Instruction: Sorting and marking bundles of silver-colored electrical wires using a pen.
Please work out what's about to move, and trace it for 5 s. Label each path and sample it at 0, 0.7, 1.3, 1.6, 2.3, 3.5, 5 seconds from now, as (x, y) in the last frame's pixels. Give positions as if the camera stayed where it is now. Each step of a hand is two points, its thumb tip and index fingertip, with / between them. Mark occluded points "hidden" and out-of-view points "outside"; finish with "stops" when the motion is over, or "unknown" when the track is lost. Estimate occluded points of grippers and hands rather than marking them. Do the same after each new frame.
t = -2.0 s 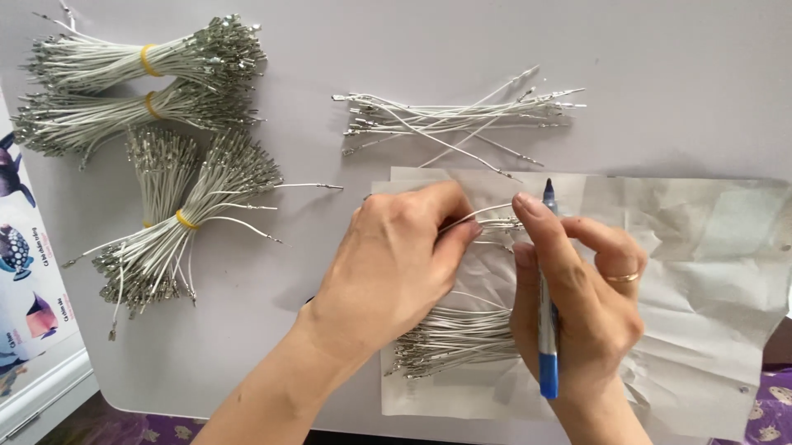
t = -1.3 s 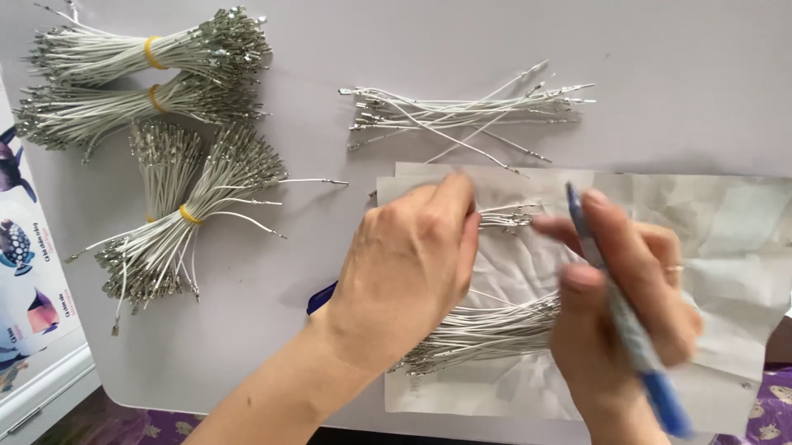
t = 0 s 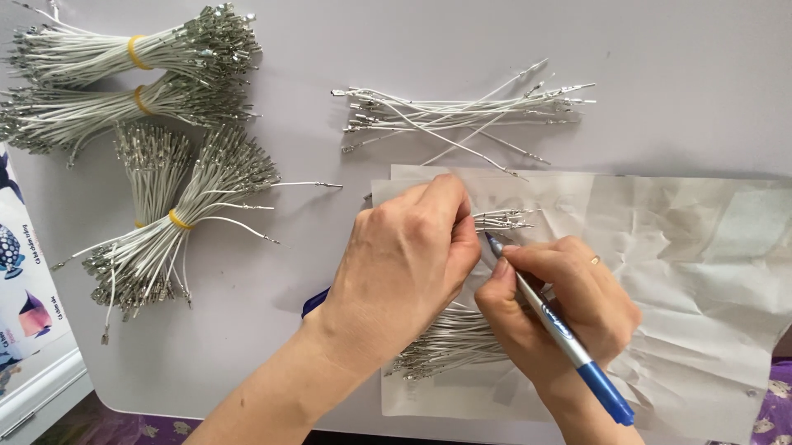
blue and silver marker pen: (558, 329) (551, 314) (556, 323) (556, 327) (552, 324) (652, 361) (533, 354)
small bunch of white wires with metal tips: hidden hidden hidden hidden hidden (502, 309) (134, 312)
left hand: (468, 222)/(449, 221) (468, 219)/(448, 220) (465, 219)/(449, 219) (466, 220)/(450, 218) (465, 215)/(448, 214) (529, 305)/(505, 290) (2, 342)/(103, 311)
right hand: (507, 261)/(514, 256) (501, 249)/(514, 240) (506, 255)/(516, 250) (507, 259)/(517, 254) (503, 257)/(513, 254) (595, 307)/(629, 285) (511, 310)/(504, 293)

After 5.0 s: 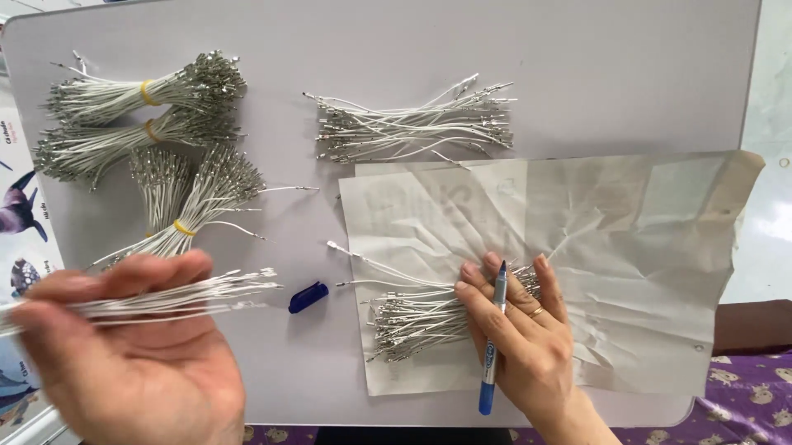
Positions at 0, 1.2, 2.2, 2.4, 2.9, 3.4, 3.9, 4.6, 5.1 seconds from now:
blue and silver marker pen: (494, 337) (511, 326) (586, 260) (581, 261) (577, 252) (583, 264) (592, 285) (555, 257) (556, 251)
small bunch of white wires with metal tips: (134, 307) (418, 263) (435, 245) (433, 244) (427, 245) (427, 248) (427, 250) (437, 253) (414, 234)
left hand: (28, 327)/(108, 305) (441, 254)/(443, 211) (455, 242)/(463, 276) (452, 238)/(458, 270) (448, 237)/(463, 253) (449, 242)/(459, 266) (447, 242)/(460, 265) (448, 241)/(458, 263) (427, 221)/(420, 240)
right hand: (473, 301)/(464, 284) (408, 312)/(404, 270) (509, 221)/(524, 191) (534, 207)/(542, 146) (503, 230)/(541, 166) (524, 223)/(563, 164) (578, 239)/(614, 170) (495, 235)/(519, 191) (528, 205)/(535, 175)

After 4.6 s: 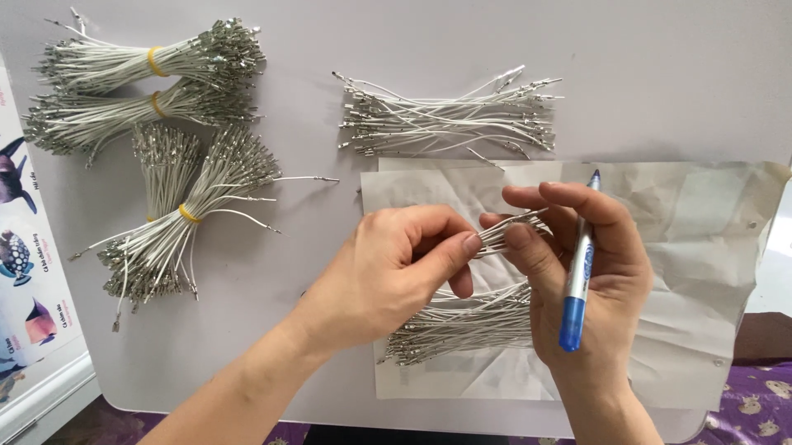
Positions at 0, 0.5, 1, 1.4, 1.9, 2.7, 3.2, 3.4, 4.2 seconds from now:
blue and silver marker pen: (582, 261) (585, 255) (546, 295) (525, 287) (540, 297) (553, 302) (546, 298) (543, 295) (549, 305)
small bunch of white wires with metal tips: (455, 250) (431, 228) stops
left hand: (469, 237)/(477, 261) (445, 216)/(436, 234) (448, 211)/(428, 230) (447, 210)/(426, 231) (446, 215)/(425, 234) (448, 224)/(424, 237) stops
right hand: (519, 234)/(548, 189) (558, 205)/(567, 173) (493, 242)/(507, 232) (474, 237)/(487, 228) (486, 243)/(499, 241) (497, 246)/(510, 244) (492, 244)/(502, 241) (490, 242)/(501, 239) (495, 251)/(502, 250)

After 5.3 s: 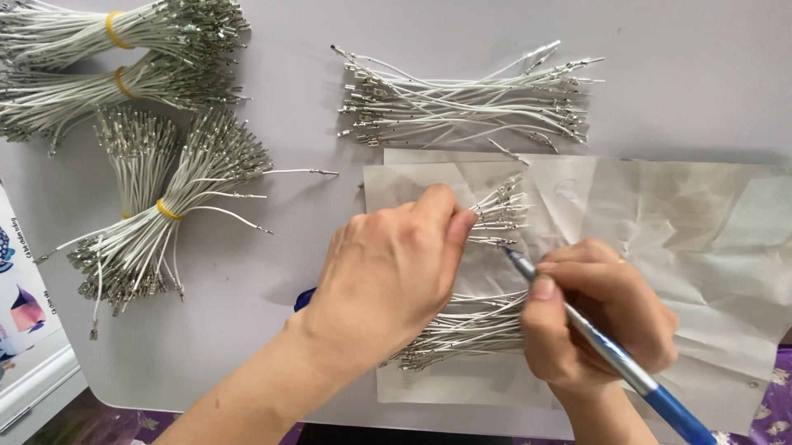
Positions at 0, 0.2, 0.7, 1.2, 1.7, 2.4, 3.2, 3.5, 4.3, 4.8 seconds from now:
blue and silver marker pen: (608, 347) (616, 342) (564, 324) (603, 343) (757, 344) (611, 354) (605, 349) (628, 348) (594, 353) (522, 347)
small bunch of white wires with metal tips: (443, 222) (443, 225) (439, 226) (440, 224) (462, 118) hidden hidden hidden hidden hidden
small bunch of white wires with metal tips: hidden hidden hidden hidden hidden (470, 311) (459, 277) (481, 280) (453, 265) (442, 267)
left hand: (468, 219)/(440, 229) (465, 224)/(443, 233) (460, 233)/(440, 226) (458, 232)/(438, 227) (499, 144)/(485, 127) (463, 306)/(476, 297) (467, 283)/(450, 266) (525, 308)/(478, 276) (467, 276)/(460, 260) (460, 268)/(445, 262)
right hand: (551, 272)/(559, 267) (575, 272)/(594, 271) (510, 256)/(517, 255) (546, 266)/(560, 259) (736, 269)/(750, 229) (548, 311)/(586, 280) (544, 311)/(590, 277) (565, 302)/(615, 281) (553, 308)/(566, 303) (496, 322)/(499, 314)

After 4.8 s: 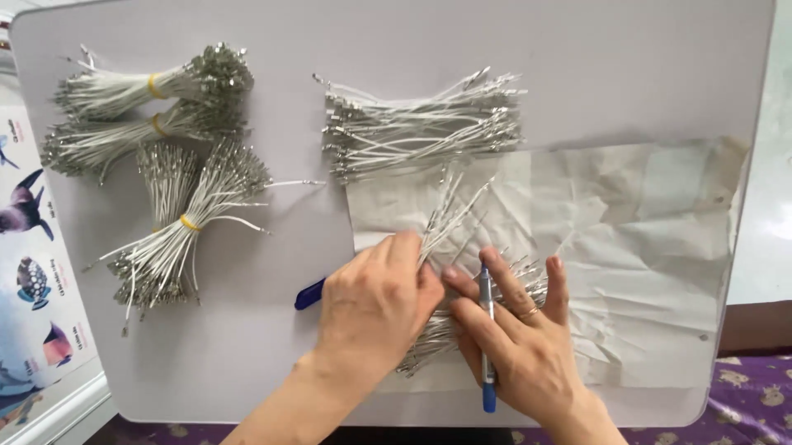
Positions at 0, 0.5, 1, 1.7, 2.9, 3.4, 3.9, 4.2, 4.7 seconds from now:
blue and silver marker pen: (486, 334) (475, 331) (469, 337) (606, 370) (583, 311) (515, 303) (600, 251) (579, 235) (573, 229)
small bunch of white wires with metal tips: (408, 266) (369, 261) (231, 349) (447, 289) (407, 247) (448, 215) (443, 253) (436, 247) (431, 240)
left hand: (425, 266)/(410, 261) (383, 259)/(406, 277) (221, 344)/(280, 326) (487, 283)/(460, 255) (483, 237)/(489, 245) (422, 208)/(441, 161) (459, 248)/(466, 262) (449, 243)/(454, 254) (448, 236)/(453, 245)
right hand: (463, 315)/(463, 305) (462, 309)/(463, 312) (463, 320)/(439, 301) (509, 384)/(450, 278) (496, 275)/(527, 177) (465, 268)/(455, 254) (532, 225)/(543, 185) (513, 226)/(533, 171) (510, 210)/(533, 168)

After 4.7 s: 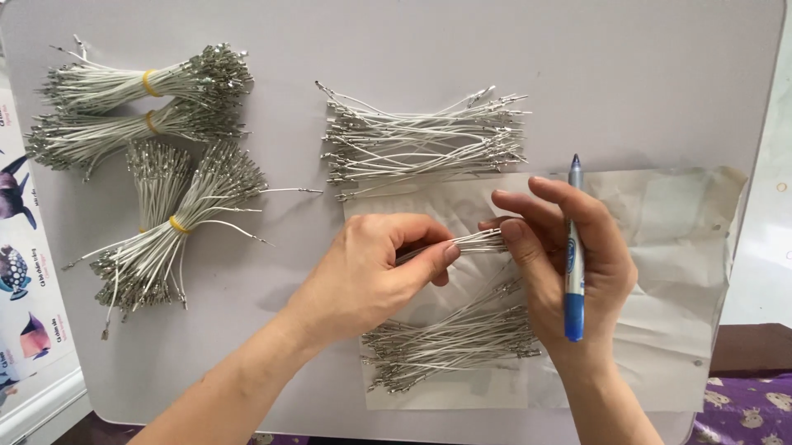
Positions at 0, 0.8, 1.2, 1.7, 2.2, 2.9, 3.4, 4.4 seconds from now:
blue and silver marker pen: (574, 247) (540, 278) (552, 254) (563, 234) (536, 244) (558, 290) (531, 311) (539, 317)
left hand: (451, 248)/(455, 257) (445, 236)/(432, 256) (451, 241)/(430, 257) (446, 234)/(430, 259) (451, 236)/(434, 258) (447, 235)/(424, 259) stops
right hand: (512, 225)/(538, 184) (494, 241)/(497, 224) (501, 229)/(513, 202) (506, 224)/(534, 179) (486, 226)/(494, 200) (527, 236)/(525, 207) (482, 257)/(494, 253) (490, 262)/(499, 260)

